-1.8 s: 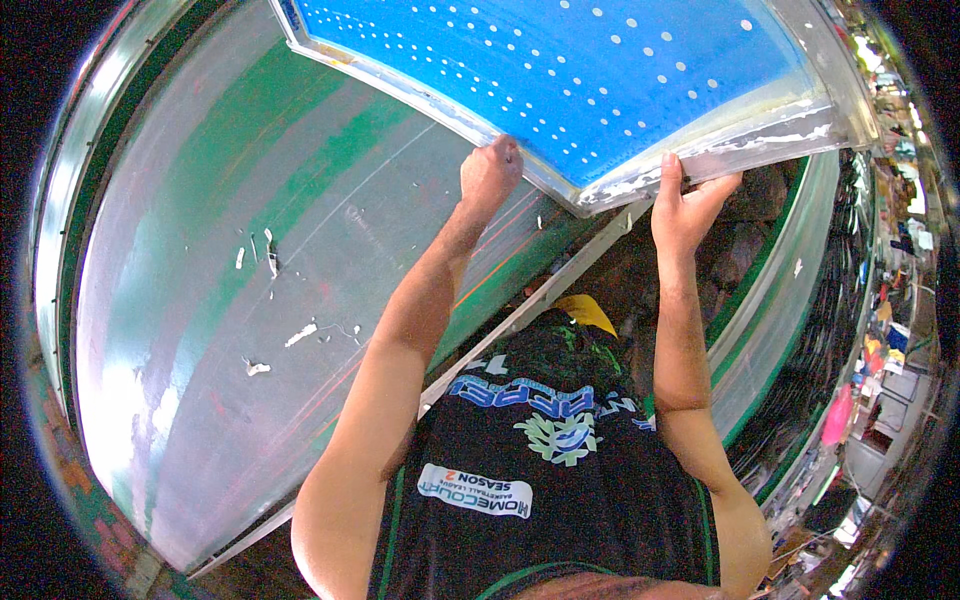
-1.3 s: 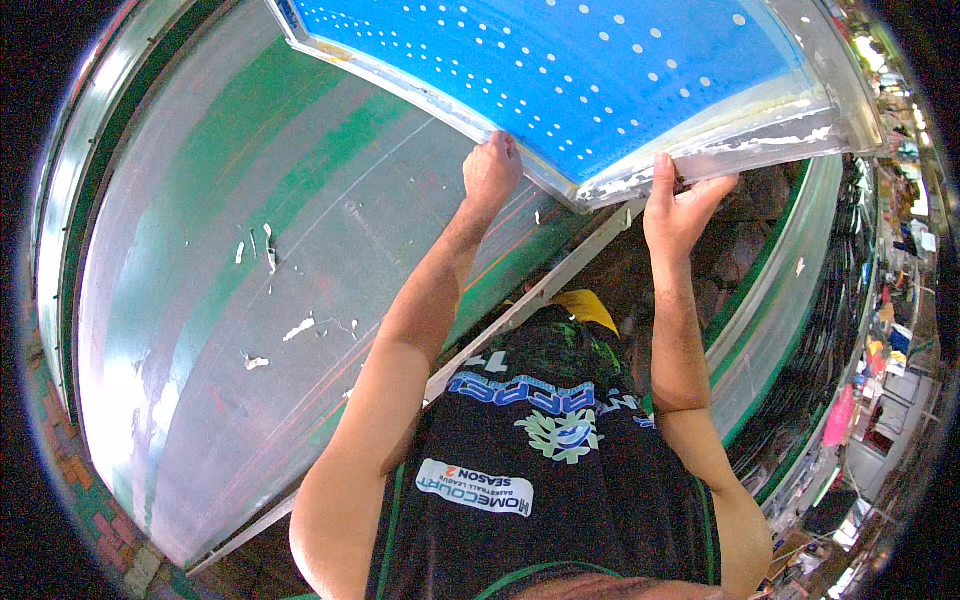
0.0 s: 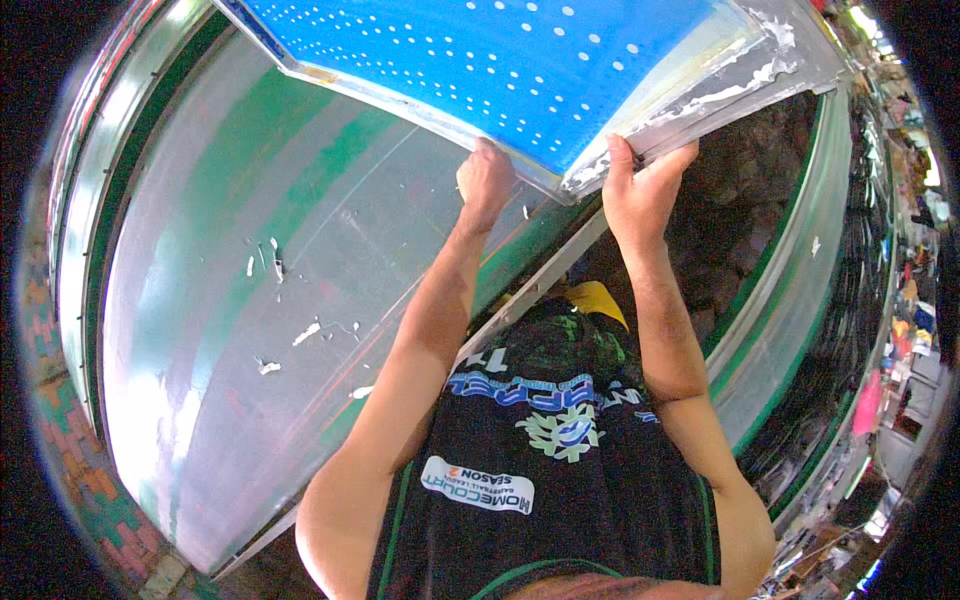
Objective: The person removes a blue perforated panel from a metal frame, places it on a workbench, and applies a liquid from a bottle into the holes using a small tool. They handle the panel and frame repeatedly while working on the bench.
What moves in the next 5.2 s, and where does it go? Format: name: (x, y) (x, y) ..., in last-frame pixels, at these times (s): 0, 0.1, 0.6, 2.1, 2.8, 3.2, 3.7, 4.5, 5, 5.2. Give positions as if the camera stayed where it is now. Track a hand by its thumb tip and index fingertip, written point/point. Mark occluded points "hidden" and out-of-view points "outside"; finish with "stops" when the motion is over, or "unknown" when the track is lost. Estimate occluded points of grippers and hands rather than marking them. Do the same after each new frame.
left hand: (498, 151)/(487, 151) (501, 155)/(489, 155) (528, 196)/(520, 202) (511, 154)/(507, 153) (515, 156)/(505, 147) (512, 159)/(501, 152) (511, 156)/(504, 148) (509, 151)/(506, 148) (510, 159)/(501, 157) (502, 156)/(495, 154)

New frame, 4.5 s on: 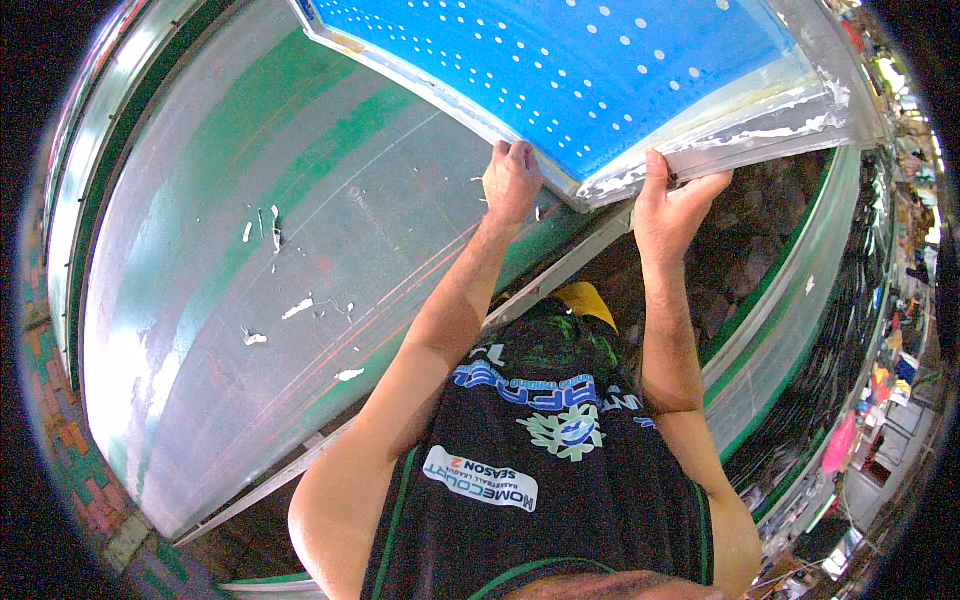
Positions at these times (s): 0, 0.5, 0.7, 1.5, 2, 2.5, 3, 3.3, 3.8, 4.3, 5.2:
blue dotted screen with metal frame: (573, 63) (576, 61) (571, 62) (574, 64) (572, 61) (574, 64) (574, 71) (573, 64) (573, 42) (571, 55) (569, 54)
left hand: (530, 154)/(527, 150) (530, 161)/(521, 159) (522, 157)/(515, 154) (531, 163)/(530, 149) (527, 161)/(526, 151) (530, 163)/(528, 152) (521, 177)/(512, 170) (538, 201)/(545, 188) (542, 215)/(559, 187) (507, 191)/(532, 160) (523, 172)/(532, 166)

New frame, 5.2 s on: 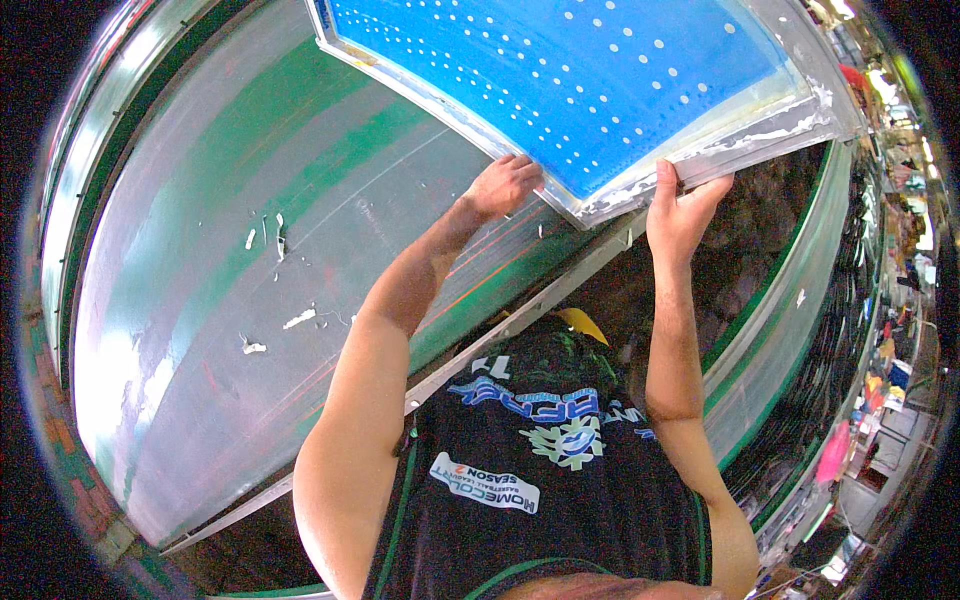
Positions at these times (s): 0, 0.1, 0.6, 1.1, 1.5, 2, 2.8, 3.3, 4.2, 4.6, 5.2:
blue dotted screen with metal frame: (578, 75) (576, 76) (581, 82) (581, 82) (583, 80) (578, 80) (560, 78) (558, 81) (486, 27) (476, 23) outside
left hand: (528, 190)/(536, 184) (518, 178)/(525, 174) (514, 186)/(525, 173) (505, 169)/(512, 156) (506, 174)/(517, 166) (512, 180)/(517, 172) (476, 154)/(473, 145) (481, 168)/(490, 157) (498, 177)/(489, 159) (482, 182)/(475, 157) (490, 131)/(484, 130)
right hand: (661, 158)/(719, 151) (661, 159)/(719, 151) (662, 157)/(722, 153) (662, 159)/(721, 154) (662, 157)/(724, 152) (659, 155)/(720, 150) (643, 157)/(712, 147) (643, 154)/(709, 143) (618, 169)/(634, 154) (610, 165)/(620, 142) (744, 108)/(732, 90)

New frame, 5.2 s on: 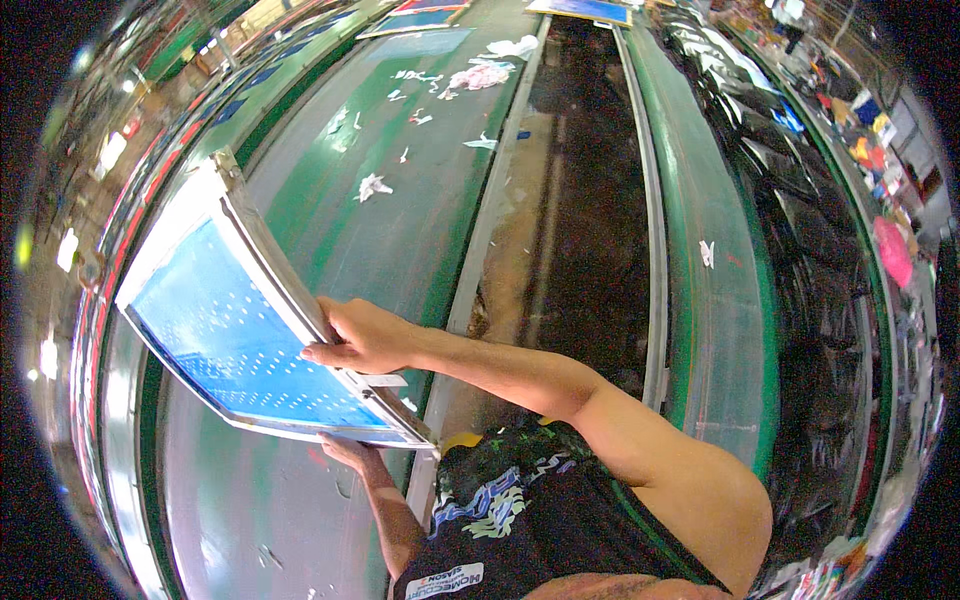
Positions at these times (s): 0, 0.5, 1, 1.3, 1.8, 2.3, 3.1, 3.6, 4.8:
blue dotted screen with metal frame: (240, 330) (407, 120) (542, 54) (575, 28) (599, 15) (683, 31) (604, 24) (571, 14) (566, 25)
left hand: (316, 426)/(322, 416) (342, 255)/(318, 264) (465, 99)/(435, 91) (509, 46)/(485, 38) (504, 21)/(505, 21) (521, 33)/(517, 32) (564, 24)/(564, 20) (525, 21)/(525, 26) (555, 39)/(549, 40)
right hand: (307, 355)/(312, 327) (499, 212)/(489, 215) (572, 145)/(563, 141) (592, 100)/(582, 95) (618, 62)/(615, 56) (663, 86)/(666, 84) (620, 51)/(618, 52) (627, 33)/(620, 32) (661, 37)/(646, 38)

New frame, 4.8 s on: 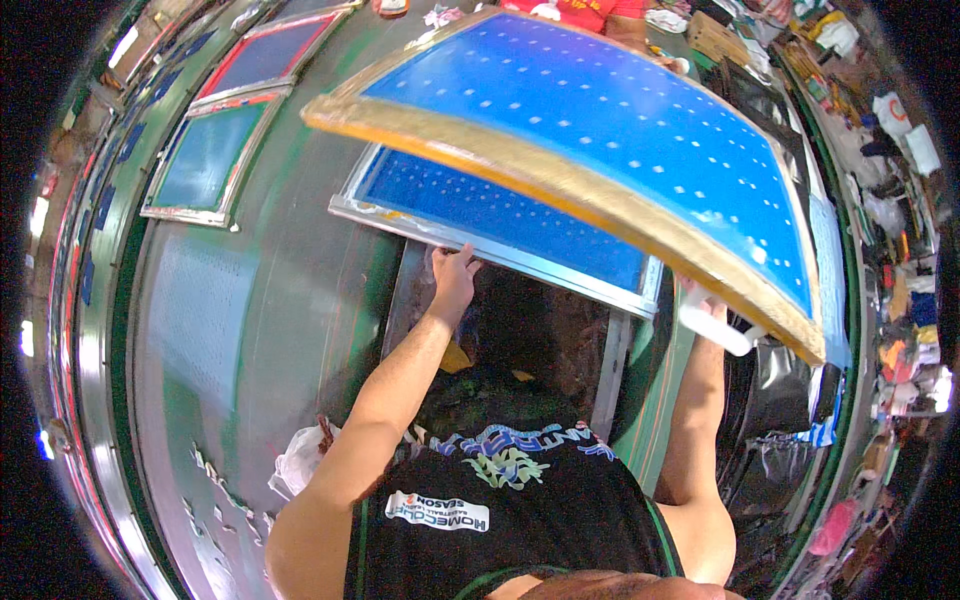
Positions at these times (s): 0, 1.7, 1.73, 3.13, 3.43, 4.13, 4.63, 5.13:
blue dotted screen with metal frame: (502, 202) outside stops
blue dotted screen with wooden frame: (615, 150) outside outside outside outside outside outside outside
left hand: (469, 245)/(455, 237) (240, 555)/(227, 540) (241, 562)/(228, 548) outside outside (462, 595)/(446, 590) (564, 453)/(565, 438) (609, 293)/(608, 271)
right hand: (734, 269)/(699, 249) (576, 478)/(556, 466) (567, 481)/(547, 467) (378, 579)/(388, 566) (479, 593)/(463, 568) (878, 485)/(854, 494) unknown

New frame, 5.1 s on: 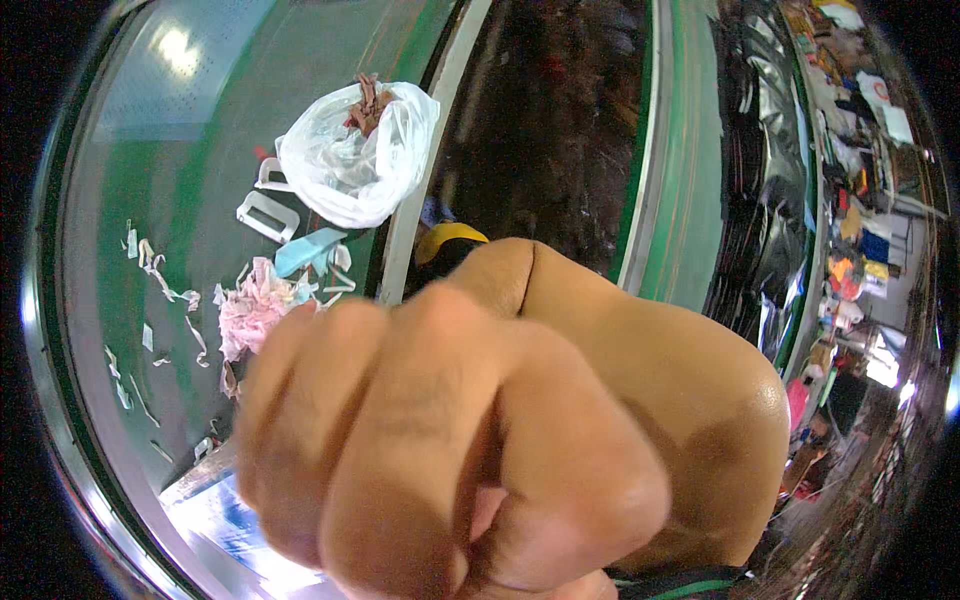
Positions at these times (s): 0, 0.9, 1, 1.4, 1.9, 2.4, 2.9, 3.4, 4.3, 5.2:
blue dotted screen with wooden frame: (225, 528) (225, 528) (225, 528) (225, 528) (225, 528) (278, 545) (274, 561) (278, 558) (293, 552) (283, 597)
small bottle with black cap and orange label: hidden outside outside (374, 25) (367, 320) (361, 373) (325, 326) (298, 332) (294, 401) (301, 442)
left hand: (322, 318)/(315, 300) (398, 181)/(384, 168) (407, 176)/(392, 165) (386, 224)/(370, 214) (358, 473)/(350, 470) (327, 500)/(322, 486) (331, 531)/(330, 522) (357, 574)/(359, 569) (364, 592)/(362, 588) (288, 551)/(277, 544)
right hand: outside outside outside (326, 59)/(314, 25) (366, 428)/(315, 408) (364, 486)/(324, 469) (312, 443)/(275, 425) (284, 461)/(256, 439) (302, 515)/(270, 484) (314, 519)/(276, 518)

